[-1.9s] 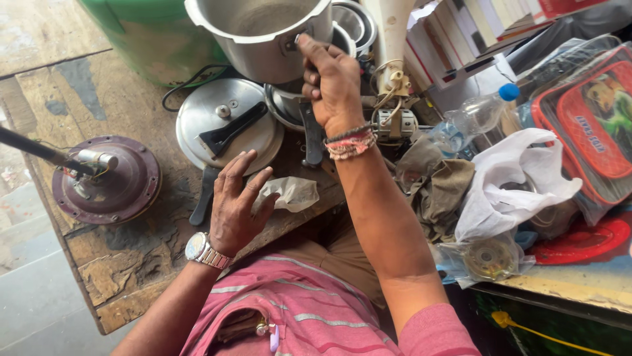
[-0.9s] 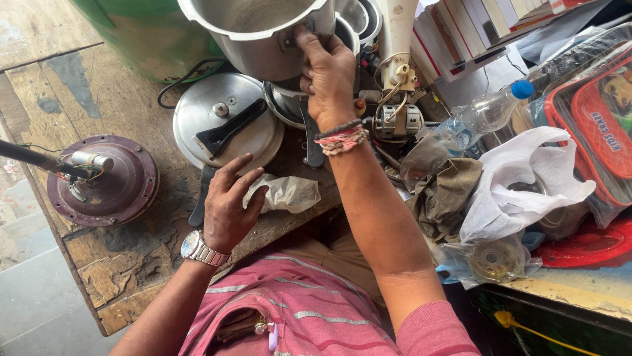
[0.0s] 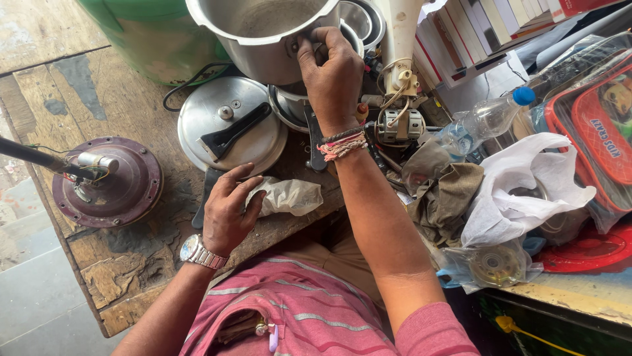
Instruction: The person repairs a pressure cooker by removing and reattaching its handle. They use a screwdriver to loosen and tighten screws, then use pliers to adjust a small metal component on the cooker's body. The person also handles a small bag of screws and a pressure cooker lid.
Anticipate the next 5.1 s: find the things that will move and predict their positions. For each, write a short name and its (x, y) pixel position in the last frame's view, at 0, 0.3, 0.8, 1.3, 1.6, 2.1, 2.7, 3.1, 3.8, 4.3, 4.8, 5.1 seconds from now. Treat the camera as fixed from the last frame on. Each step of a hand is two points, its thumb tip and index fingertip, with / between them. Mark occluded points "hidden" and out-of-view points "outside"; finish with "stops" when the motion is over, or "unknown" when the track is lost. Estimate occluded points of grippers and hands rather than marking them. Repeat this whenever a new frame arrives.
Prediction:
aluminium pressure cooker body with handle bracket: (267, 35) (267, 35) (281, 31) (240, 145) (280, 207) (270, 222) (268, 222) (267, 222) (264, 226) (243, 246) (250, 250) (250, 250)
black pressure cooker handle: (234, 130) (234, 130) (234, 130) (234, 130) (234, 130) (234, 130) (234, 130) (234, 130) (234, 130) (240, 145) (240, 160) (228, 162)
small metal screw: hidden hidden hidden hidden hidden hidden hidden hidden hidden hidden (338, 178) (322, 176)
left hand: (263, 194)/(260, 177) (261, 154)/(252, 131) (283, 56)/(263, 44) (208, 147)/(194, 143) (250, 204)/(243, 206) (263, 193)/(251, 192) (261, 192)/(250, 191) (261, 193)/(251, 192) (256, 195)/(247, 200) (232, 172)/(214, 139) (244, 168)/(216, 147) (238, 163)/(220, 144)
right hand: (303, 40)/(311, 38) (329, 66)/(328, 66) (307, 184)/(325, 174) (310, 192)/(305, 181) (350, 185)/(349, 174) (296, 189)/(294, 178) (284, 192)/(285, 183) (286, 195)/(287, 187) (280, 214)/(282, 188) (274, 245)/(276, 217) (335, 180)/(332, 163) (326, 168)/(327, 161)

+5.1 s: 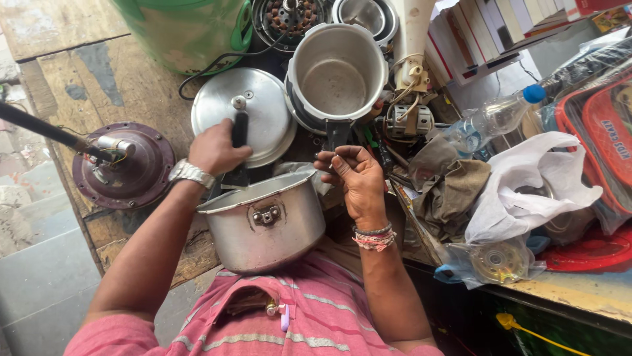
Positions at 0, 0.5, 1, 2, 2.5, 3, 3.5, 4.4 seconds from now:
aluminium pressure cooker body with handle bracket: (264, 222) (264, 222) (264, 222) (264, 222) (264, 222) (264, 222) (270, 225) (272, 178)
black pressure cooker handle: (238, 148) (265, 112) (280, 110) (281, 116) (283, 120) (282, 116) (335, 138) (321, 108)
small metal screw: (331, 165) (299, 148) hidden hidden hidden hidden (320, 149) hidden
left hand: (248, 149)/(231, 130) (279, 109)/(276, 79) (296, 119)/(295, 92) (299, 124)/(296, 90) (302, 126)/(299, 93) (296, 118)/(300, 92) (244, 208)/(244, 203) (274, 120)/(268, 125)
right hand: (336, 157)/(337, 150) (302, 152)/(307, 139) (287, 159)/(285, 152) (292, 158)/(291, 151) (292, 158)/(289, 148) (296, 167)/(285, 146) (338, 159)/(336, 145) (319, 138)/(313, 128)

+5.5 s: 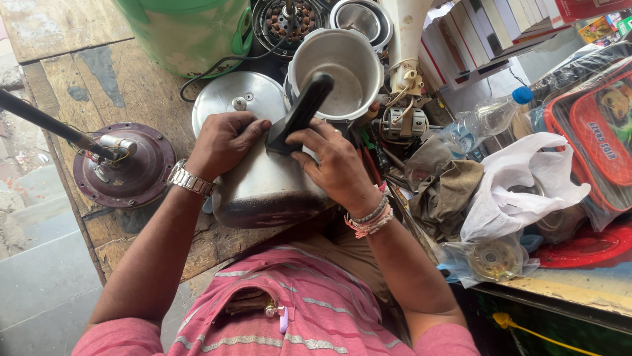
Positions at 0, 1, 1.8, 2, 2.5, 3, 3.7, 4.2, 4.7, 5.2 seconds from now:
aluminium pressure cooker body with handle bracket: (269, 182) (267, 186) (269, 185) (270, 206) (265, 230) stops
black pressure cooker handle: (299, 115) (289, 113) (320, 97) (345, 94) (288, 135) (297, 159) (242, 150) (236, 149) (232, 147) (231, 143)
left hand: (266, 123)/(261, 131) (259, 127)/(255, 135) (257, 133)/(254, 138) (251, 170)/(246, 173) (265, 178)/(240, 119) (288, 182)/(309, 138) (253, 168)/(233, 125) (248, 167)/(227, 125) (244, 166)/(222, 124) (243, 159)/(221, 123)
right hand: (293, 158)/(291, 138) (290, 163)/(292, 133) (303, 151)/(308, 120) (330, 136)/(338, 102) (309, 150)/(294, 127) (306, 129)/(289, 131) (357, 187)/(351, 181) (319, 182)/(308, 180) (322, 191)/(316, 186) (339, 184)/(338, 178)

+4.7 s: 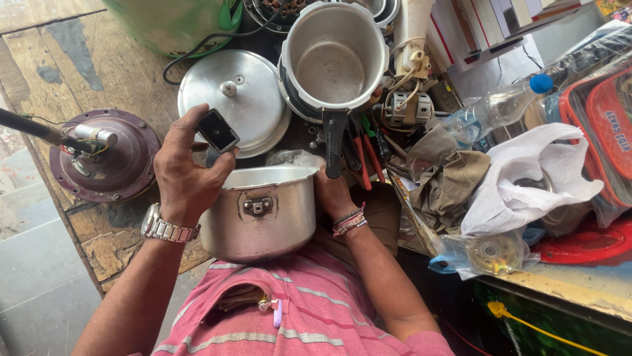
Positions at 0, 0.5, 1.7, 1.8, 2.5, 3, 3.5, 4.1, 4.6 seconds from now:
black pressure cooker handle: (217, 131) (216, 126) (227, 132) (234, 137) (235, 126) (236, 123) stops
small metal screw: hidden hidden hidden (345, 164) (272, 138) (268, 141) (268, 141) (272, 135) (276, 140)
left hand: (232, 150)/(204, 106) (230, 143)/(203, 104) (245, 149)/(219, 109) (252, 155)/(223, 116) (265, 151)/(266, 132) (267, 150)/(266, 134) (267, 148)/(266, 134) (267, 145)/(263, 132) (270, 148)/(268, 137)
right hand: (317, 173)/(310, 168) (335, 165)/(333, 159) (341, 169)/(342, 159) (348, 164)/(350, 157) (281, 148)/(279, 137) (283, 143)/(275, 135) (289, 143)/(282, 124) (350, 164)/(350, 158) (321, 154)/(324, 142)

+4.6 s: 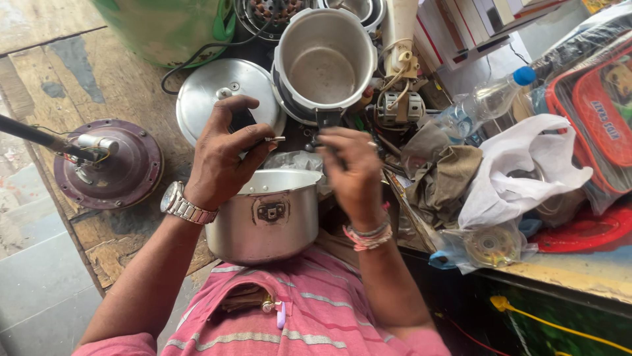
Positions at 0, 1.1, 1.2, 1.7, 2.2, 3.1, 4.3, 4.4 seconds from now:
aluminium pressure cooker body with handle bracket: (263, 217) (263, 217) (263, 217) (263, 217) (263, 217) (263, 217) (261, 166) (260, 164)
black pressure cooker handle: (242, 121) (228, 79) (243, 78) (273, 108) (289, 112) (280, 110) (316, 90) (317, 87)
left hand: (272, 146)/(269, 135) (186, 88)/(221, 94) (194, 85)/(235, 93) (272, 140)/(243, 111) (276, 149)/(262, 128) (274, 153)/(245, 131) (252, 105)/(240, 122) (251, 101)/(239, 120)
right hand: (321, 151)/(324, 140) (271, 152)/(273, 142) (272, 145)/(274, 130) (274, 138)/(281, 120) (274, 143)/(276, 131) (248, 175)/(254, 137) (315, 119)/(308, 106) (314, 117)/(306, 105)

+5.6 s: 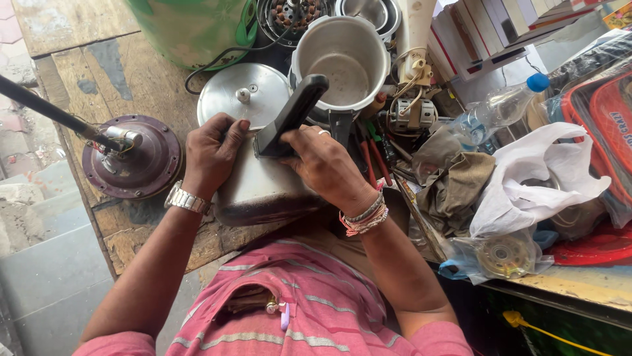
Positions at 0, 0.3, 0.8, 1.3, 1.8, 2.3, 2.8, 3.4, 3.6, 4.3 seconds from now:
aluminium pressure cooker body with handle bracket: (265, 183) (262, 185) (264, 182) (267, 183) (267, 185) (283, 173) (274, 179) (272, 183) stops
black pressure cooker handle: (291, 116) (277, 121) (285, 109) (296, 107) (297, 108) (285, 109) (280, 124) (275, 137) stops
black-handled screwdriver: hidden hidden hidden hidden hidden hidden (392, 145) (287, 213) (287, 210) (371, 133)
left hand: (246, 124)/(241, 132) (250, 126)/(247, 123) (273, 157)/(266, 125) (280, 158)/(271, 126) (280, 158)/(271, 125) (278, 158)/(270, 126) (272, 166)/(263, 136) (269, 175)/(260, 147) stops
right hand: (284, 162)/(284, 139) (279, 163)/(276, 142) (287, 153)/(281, 129) (290, 153)/(298, 128) (304, 152)/(290, 131) (346, 147)/(355, 133) (387, 151)/(397, 138) (289, 227)/(300, 194) (287, 219)/(296, 192) (338, 147)/(418, 90)

